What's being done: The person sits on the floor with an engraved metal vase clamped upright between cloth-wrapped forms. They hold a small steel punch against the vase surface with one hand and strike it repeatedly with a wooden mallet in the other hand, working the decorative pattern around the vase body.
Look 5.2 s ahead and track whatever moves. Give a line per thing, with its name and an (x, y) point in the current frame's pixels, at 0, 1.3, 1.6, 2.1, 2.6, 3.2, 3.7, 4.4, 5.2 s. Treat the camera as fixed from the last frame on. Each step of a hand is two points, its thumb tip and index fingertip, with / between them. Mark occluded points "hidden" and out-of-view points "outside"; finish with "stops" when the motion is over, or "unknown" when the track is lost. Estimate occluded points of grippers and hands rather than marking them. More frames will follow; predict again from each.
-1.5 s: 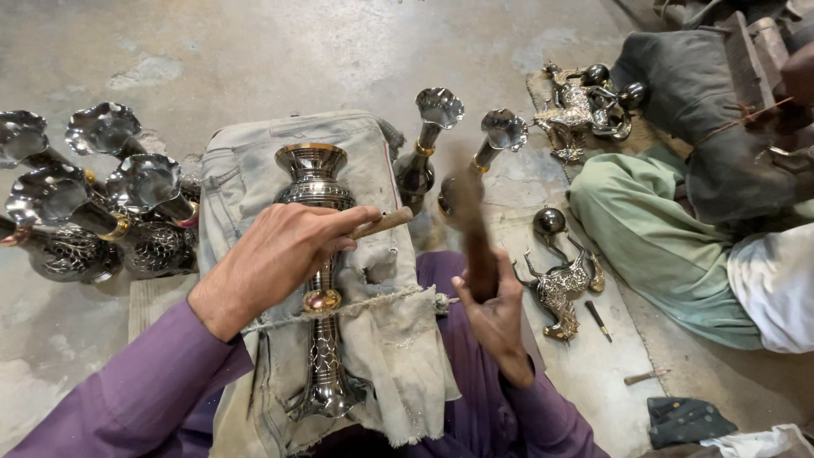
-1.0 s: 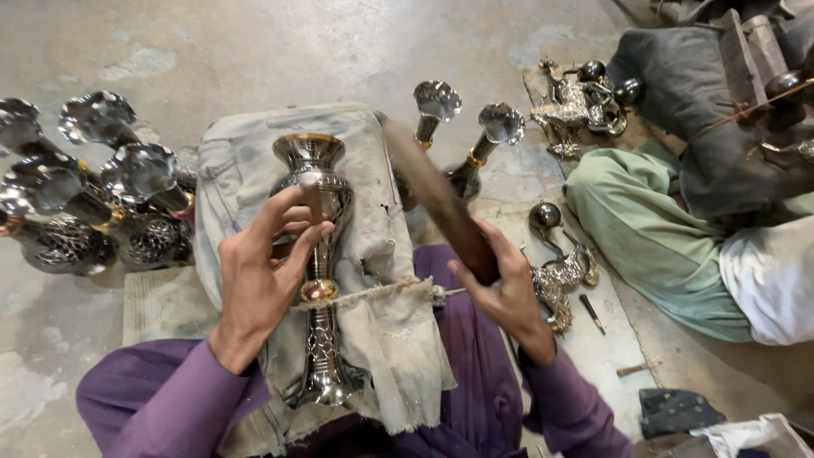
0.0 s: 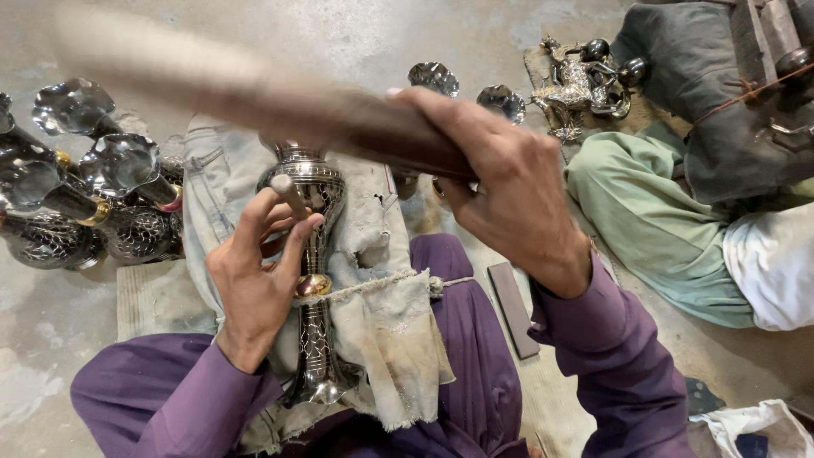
long wooden mallet stick: (305, 112) (461, 186) (439, 211) (453, 226) (482, 218) (444, 220) (394, 173) (321, 142) (403, 154)
small steel engraving punch: (294, 202) (375, 204) (374, 218) (377, 231) (366, 220) (363, 219) (283, 200) (274, 205) (295, 207)
left hand: (310, 218)/(284, 183) (347, 223)/(372, 187) (354, 233)/(382, 199) (351, 236)/(384, 213) (346, 241)/(375, 205) (331, 233)/(359, 210) (304, 226)/(275, 183) (298, 228)/(264, 189) (310, 229)/(278, 193)
right hand: (437, 149)/(403, 104) (452, 249)/(458, 219) (452, 262)/(458, 235) (443, 263)/(455, 249) (448, 260)/(463, 240) (451, 264)/(457, 243) (459, 218)/(437, 162) (401, 128)/(330, 85) (448, 154)/(406, 114)

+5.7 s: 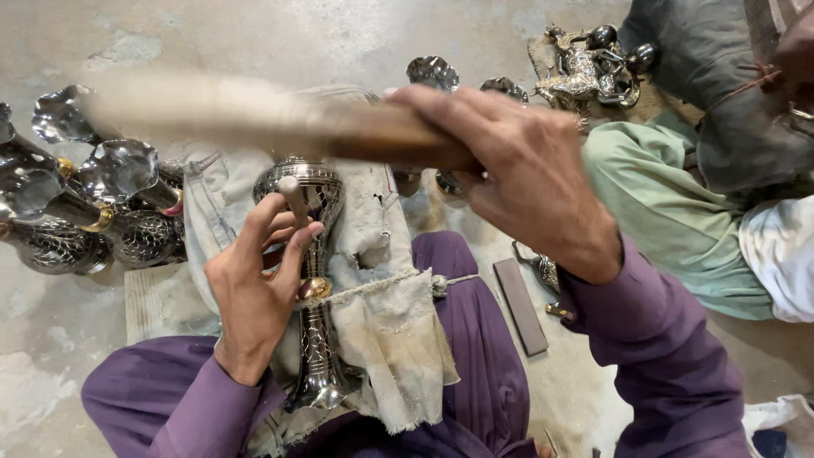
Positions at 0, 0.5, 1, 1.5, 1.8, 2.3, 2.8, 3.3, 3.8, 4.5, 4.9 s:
long wooden mallet stick: (324, 127) (396, 116) (470, 175) (490, 217) (462, 205) (474, 202) (480, 198) (455, 206) (476, 203) (464, 265) (462, 225)
small steel engraving punch: (298, 206) (333, 193) (364, 204) (382, 233) (376, 203) (380, 207) (376, 204) (364, 199) (370, 202) (378, 206) (369, 200)
left hand: (312, 226)/(285, 192) (324, 219)/(322, 174) (345, 227)/(363, 184) (353, 244)/(386, 212) (352, 225)/(375, 183) (338, 220)/(377, 191) (339, 219)/(374, 186) (349, 222)/(362, 180) (345, 223)/(367, 187) (345, 222)/(377, 194) (349, 221)/(369, 180)
right hand: (443, 150)/(407, 102) (455, 185)/(451, 134) (455, 243)/(457, 205) (440, 273)/(449, 250) (444, 272)/(450, 245) (448, 269)/(460, 222) (456, 267)/(465, 223) (456, 266)/(473, 211) (464, 266)/(473, 225) (456, 324)/(465, 283) (469, 285)/(485, 233)

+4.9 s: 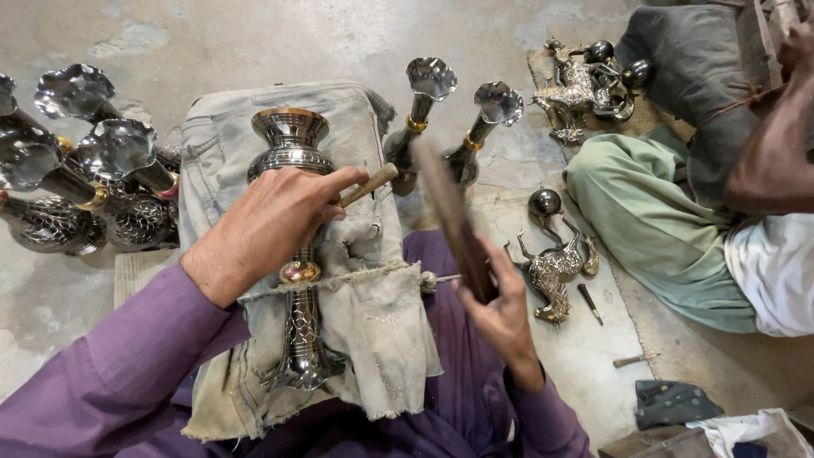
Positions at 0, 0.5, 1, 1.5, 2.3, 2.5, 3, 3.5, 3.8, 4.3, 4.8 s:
long wooden mallet stick: (454, 223) (448, 227) (492, 242) (469, 184) (447, 210) (456, 201) (437, 212) (470, 218) (284, 343) (276, 337) (469, 248)
small steel engraving punch: (362, 190) (365, 186) (305, 148) (358, 184) (369, 192) (370, 196) (369, 199) (269, 175) (222, 284) (246, 292) (162, 237)
left hand: (342, 209)/(363, 170) (338, 201)/(359, 173) (306, 179)/(306, 137) (339, 207)/(358, 166) (342, 206)/(375, 178) (342, 209)/(373, 183) (340, 202)/(377, 181) (276, 213)/(262, 163) (263, 311)/(232, 278) (279, 322)/(254, 284) (201, 265)/(174, 230)
right hand: (458, 282)/(475, 231) (474, 275)/(476, 219) (431, 298)/(437, 293) (440, 260)/(455, 242) (434, 268)/(451, 250) (438, 265)/(454, 254) (435, 268)/(452, 255) (430, 292)/(444, 279) (361, 393)/(362, 345) (362, 382)/(354, 334) (405, 328)/(420, 305)

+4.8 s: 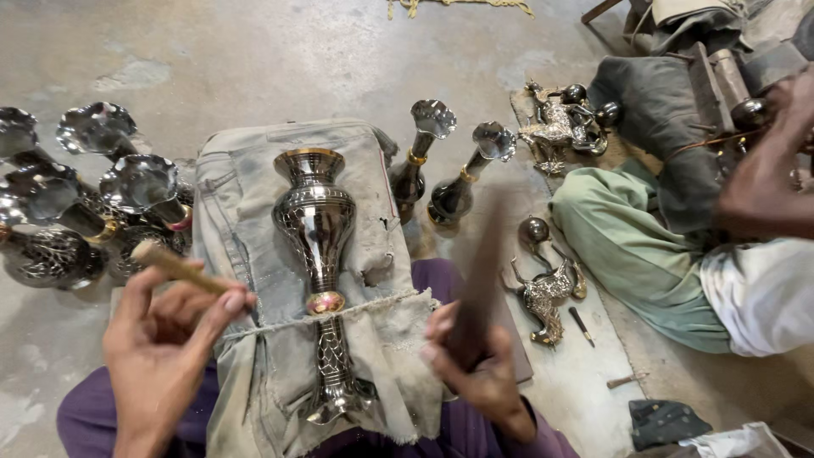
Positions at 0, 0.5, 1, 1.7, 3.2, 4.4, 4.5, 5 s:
long wooden mallet stick: (482, 277) (476, 199) (444, 186) (402, 160) (376, 182) (505, 204) (511, 229) (478, 226)
small steel engraving punch: (191, 272) (348, 207) (369, 211) (328, 199) (313, 215) (381, 203) (384, 212) (388, 220)
left hand: (227, 298)/(201, 264) (342, 228)/(352, 181) (349, 235)/(375, 200) (326, 220)/(324, 178) (320, 222)/(305, 190) (354, 222)/(386, 195) (357, 223)/(391, 198) (362, 227)/(395, 204)
right hand: (424, 356)/(438, 333) (445, 281)/(459, 263) (473, 245)/(481, 197) (493, 206)/(483, 148) (447, 194)/(418, 143) (449, 287)/(471, 262) (442, 280)/(462, 264) (438, 277)/(453, 269)

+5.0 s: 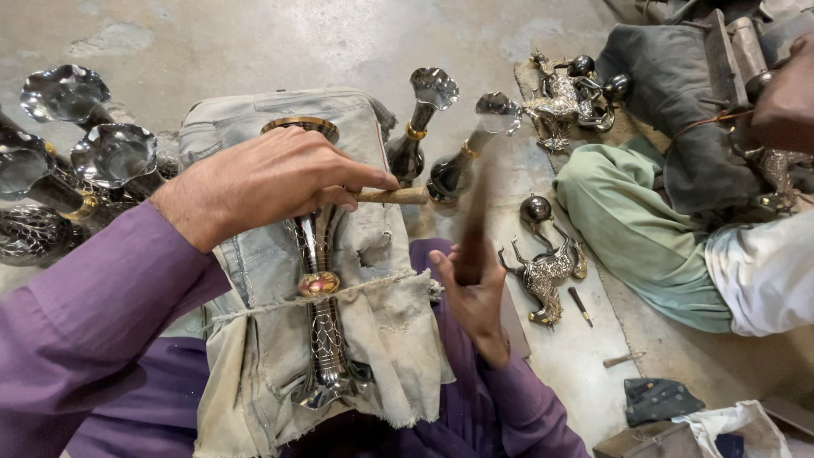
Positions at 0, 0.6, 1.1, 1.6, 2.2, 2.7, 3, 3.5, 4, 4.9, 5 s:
long wooden mallet stick: (481, 204) (492, 212) (510, 156) (420, 92) (304, 37) (232, 50) (213, 78) (307, 107) (239, 70) (349, 114) (345, 58)
small steel engraving punch: (385, 196) (383, 196) (373, 177) (337, 154) (290, 154) (277, 172) (278, 173) (279, 170) (281, 168) (312, 161) (319, 148)
left hand: (358, 203)/(393, 178) (349, 199)/(392, 174) (348, 194)/(375, 162) (327, 182)/(331, 129) (304, 179)/(279, 140) (302, 189)/(261, 151) (303, 191)/(268, 158) (306, 184)/(269, 149) (308, 181)/(262, 146) (317, 176)/(299, 134) (321, 175)/(309, 130)
right hand: (438, 256)/(454, 248) (441, 254)/(456, 251) (465, 230)/(482, 215) (494, 176)/(495, 106) (440, 119)/(389, 49) (427, 113)/(350, 19) (411, 107)/(330, 40) (446, 103)/(386, 61) (450, 103)/(376, 45) (478, 131)/(448, 85) (476, 135)/(455, 89)

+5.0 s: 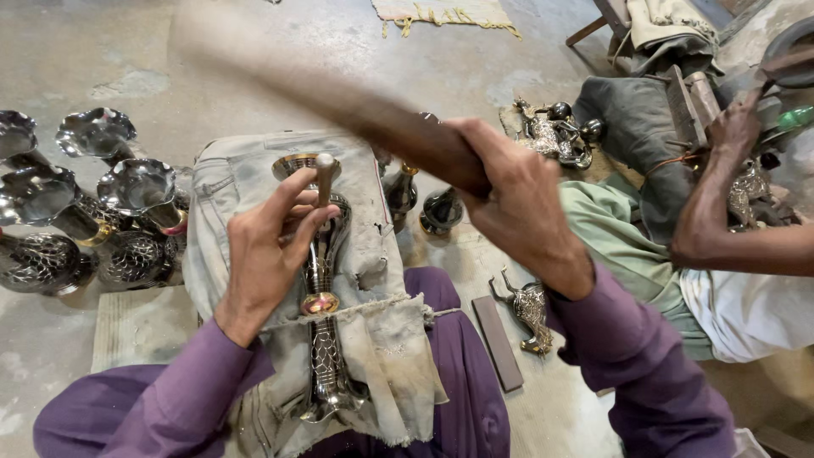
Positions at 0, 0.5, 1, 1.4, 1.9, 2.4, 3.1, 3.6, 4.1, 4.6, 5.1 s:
long wooden mallet stick: (350, 108) (443, 142) (492, 189) (432, 204) (411, 222) (466, 196) (453, 131) (300, 138) (275, 162) (322, 162) (334, 171)
small steel engraving punch: (324, 183) (360, 193) (379, 212) (373, 214) (350, 210) (364, 218) (336, 215) (295, 207) (276, 221) (293, 218) (309, 220)
left hand: (325, 207)/(316, 168) (348, 217)/(359, 173) (355, 227)/(383, 193) (352, 230)/(379, 202) (337, 235)/(357, 194) (336, 234)/(365, 208) (326, 233)/(335, 194) (304, 230)/(290, 191) (304, 234)/(268, 208) (310, 230)/(282, 197) (317, 234)/(305, 209)
right hand: (462, 173)/(444, 134) (471, 219)/(476, 178) (462, 258)/(473, 227) (460, 265)/(469, 237) (457, 268)/(455, 223) (474, 247)/(485, 202) (459, 213)/(462, 158) (420, 161)/(376, 111) (388, 161)/(337, 118) (425, 160)/(372, 116) (429, 178)/(393, 133)

